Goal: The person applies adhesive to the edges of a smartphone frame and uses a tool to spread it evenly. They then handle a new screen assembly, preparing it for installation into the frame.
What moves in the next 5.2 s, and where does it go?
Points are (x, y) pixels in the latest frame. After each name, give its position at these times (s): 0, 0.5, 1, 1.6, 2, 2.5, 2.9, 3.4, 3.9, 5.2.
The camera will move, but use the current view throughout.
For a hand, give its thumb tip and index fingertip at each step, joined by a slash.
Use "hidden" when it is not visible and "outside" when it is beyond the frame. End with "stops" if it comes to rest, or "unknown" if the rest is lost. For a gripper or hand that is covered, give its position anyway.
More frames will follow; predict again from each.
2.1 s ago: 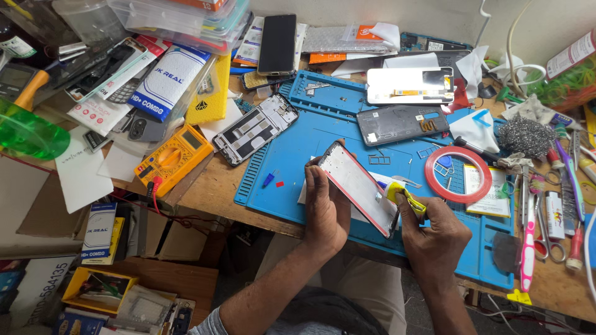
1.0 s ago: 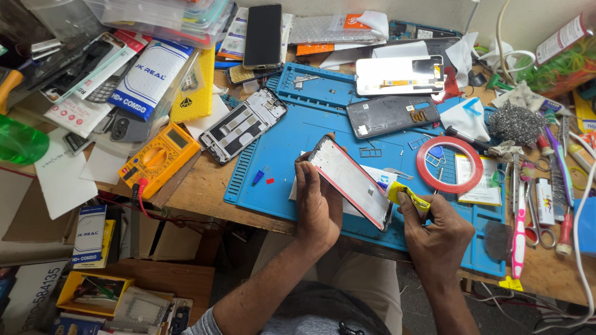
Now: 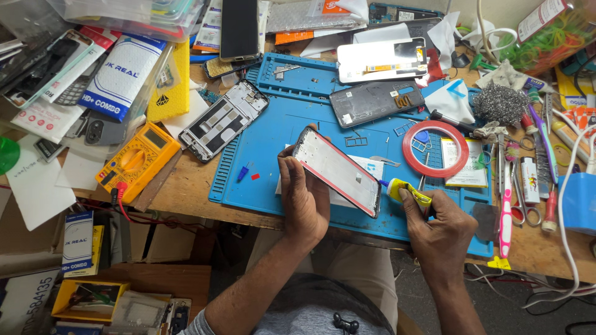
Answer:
smartphone frame with red-taped edges: (338, 172) (350, 177) (364, 182) (365, 183) (364, 181) (364, 179) (366, 181) (372, 153) (359, 127) (350, 121)
yellow glue tube: (407, 191) (406, 197) (407, 202) (408, 212) (408, 221) (409, 229) (410, 227) (459, 159) (378, 97) (358, 100)
left hand: (291, 163)/(299, 146) (320, 190)/(321, 162) (347, 209)/(341, 175) (346, 209)/(342, 176) (347, 209)/(341, 177) (346, 209)/(341, 174) (349, 208)/(344, 174) (334, 144)/(341, 123) (323, 86)/(362, 75) (315, 87)/(353, 78)
right hand: (403, 196)/(414, 203) (404, 200)/(416, 207) (405, 205)/(415, 210) (405, 216)/(419, 225) (405, 226)/(420, 235) (407, 233)/(425, 248) (407, 232)/(422, 238) (456, 160)/(459, 154) (370, 102)/(376, 106) (351, 106)/(361, 108)

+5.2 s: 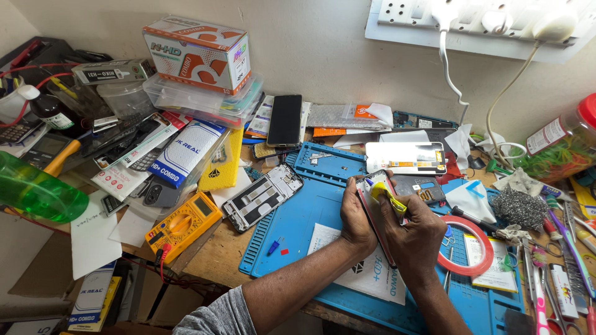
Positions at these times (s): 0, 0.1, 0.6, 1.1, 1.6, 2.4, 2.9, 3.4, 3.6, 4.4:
yellow glue tube: (387, 196) (387, 197) (385, 198) (383, 200) (379, 202) (380, 204) (387, 203) (389, 211) (389, 213) (389, 218)
left hand: (348, 180)/(382, 175) (348, 180)/(381, 175) (347, 180)/(377, 175) (348, 180)/(379, 176) (349, 177)/(385, 175) (349, 178)/(390, 176) (355, 174)/(398, 177) (356, 170)/(399, 177) (353, 171)/(396, 175) (352, 170)/(395, 174)
right hand: (381, 200)/(390, 203) (381, 201)/(390, 203) (379, 202)/(387, 203) (376, 203)/(386, 206) (371, 206)/(382, 206) (371, 208)/(381, 204) (382, 208)/(389, 203) (383, 215)/(392, 212) (383, 220)/(392, 217) (382, 223)/(391, 222)

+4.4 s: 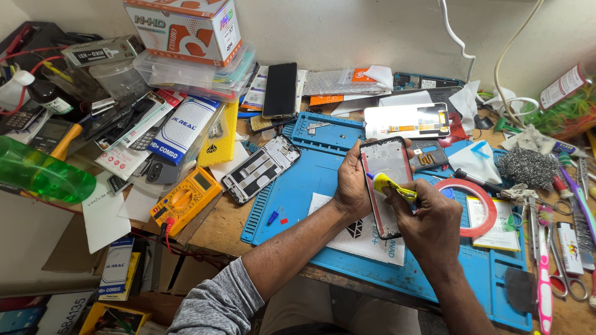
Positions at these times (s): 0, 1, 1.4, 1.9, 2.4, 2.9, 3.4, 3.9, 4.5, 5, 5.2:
yellow glue tube: (393, 186) (393, 188) (395, 188) (395, 189) (394, 192) (396, 193) (396, 194) (396, 196) (396, 198) (395, 203) (396, 206)
right hand: (386, 191)/(395, 190) (385, 192)/(397, 195) (387, 193)/(398, 195) (386, 194)/(398, 195) (386, 197)/(397, 199) (387, 198)/(397, 197) (387, 198)/(398, 199) (388, 202)/(398, 201) (387, 204)/(396, 204) (389, 209)/(397, 207) (389, 213)/(398, 209)

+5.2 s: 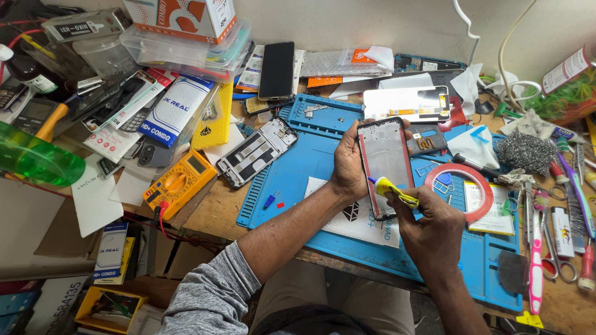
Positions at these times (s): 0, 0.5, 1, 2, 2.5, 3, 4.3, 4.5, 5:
smartphone frame with red-taped edges: (386, 167) (385, 166) (384, 164) (382, 165) (365, 164) (340, 194) (339, 214) stops
yellow glue tube: (395, 191) (397, 201) (398, 213) (399, 225) (474, 231) (465, 217) (443, 217) (434, 222) (433, 229)
small blue glue cap: (269, 201) (269, 201) (269, 201) (269, 201) (269, 201) (269, 201) (275, 186) (336, 210) (376, 210)
left hand: (354, 120)/(402, 124) (352, 120)/(401, 123) (355, 119)/(398, 125) (356, 119)/(393, 121) (321, 124)/(365, 118) (281, 167)/(315, 150) (275, 189)/(278, 179) (339, 216)/(344, 205) (376, 211)/(387, 208)
right hand: (388, 198)/(397, 194) (389, 207)/(399, 202) (392, 219)/(399, 213) (403, 236)/(409, 225) (460, 232)/(470, 226) (479, 221)/(478, 206) (442, 222)/(447, 217) (435, 225)/(435, 221) (431, 231)/(428, 220)

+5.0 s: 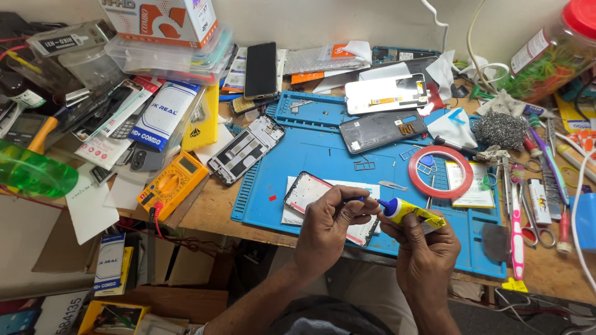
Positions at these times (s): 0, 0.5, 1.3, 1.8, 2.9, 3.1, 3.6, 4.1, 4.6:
yellow glue tube: (413, 213) (409, 214) (407, 214) (406, 214) (313, 163) (233, 128) (241, 145) stops
small blue glue cap: (358, 199) (357, 199) (355, 201) (354, 200) (284, 169) (209, 138) (222, 160) stops
small metal blade: (393, 185) (393, 185) (393, 185) (393, 185) (393, 185) (393, 185) (413, 188) (433, 190) (412, 203)
left hand: (357, 200)/(368, 197) (357, 201)/(368, 197) (353, 202)/(364, 198) (352, 202)/(363, 198) (303, 183)/(301, 159) (230, 142)/(220, 122) (294, 223)/(308, 155) (298, 224)/(307, 159) (362, 261)/(356, 213)
right hand: (412, 215)/(408, 206) (408, 217)/(406, 210) (406, 218)/(402, 209) (405, 218)/(402, 209) (388, 173)/(382, 164) (403, 177)/(400, 165) (400, 177)/(392, 168) (446, 200)/(445, 181) (401, 205)/(403, 193)

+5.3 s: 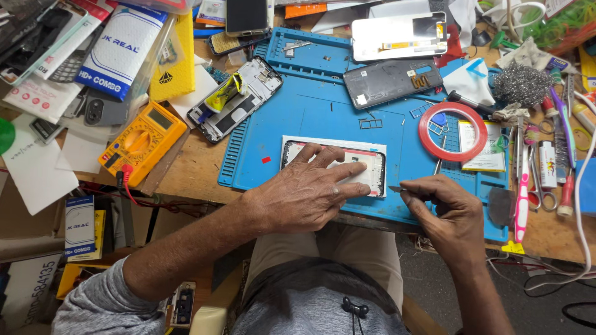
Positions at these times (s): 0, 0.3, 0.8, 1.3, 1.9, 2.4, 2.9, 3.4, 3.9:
small metal blade: (397, 189) (397, 189) (390, 185) (385, 188) (385, 189) (384, 189) (386, 188) (382, 188) (380, 189)
right hand: (406, 196)/(404, 183) (408, 197)/(408, 186) (395, 185)/(398, 165) (389, 190)/(389, 167) (387, 189)/(387, 168) (387, 190)/(386, 170) (388, 187)/(386, 166) (385, 188)/(385, 167) (384, 190)/(384, 169)

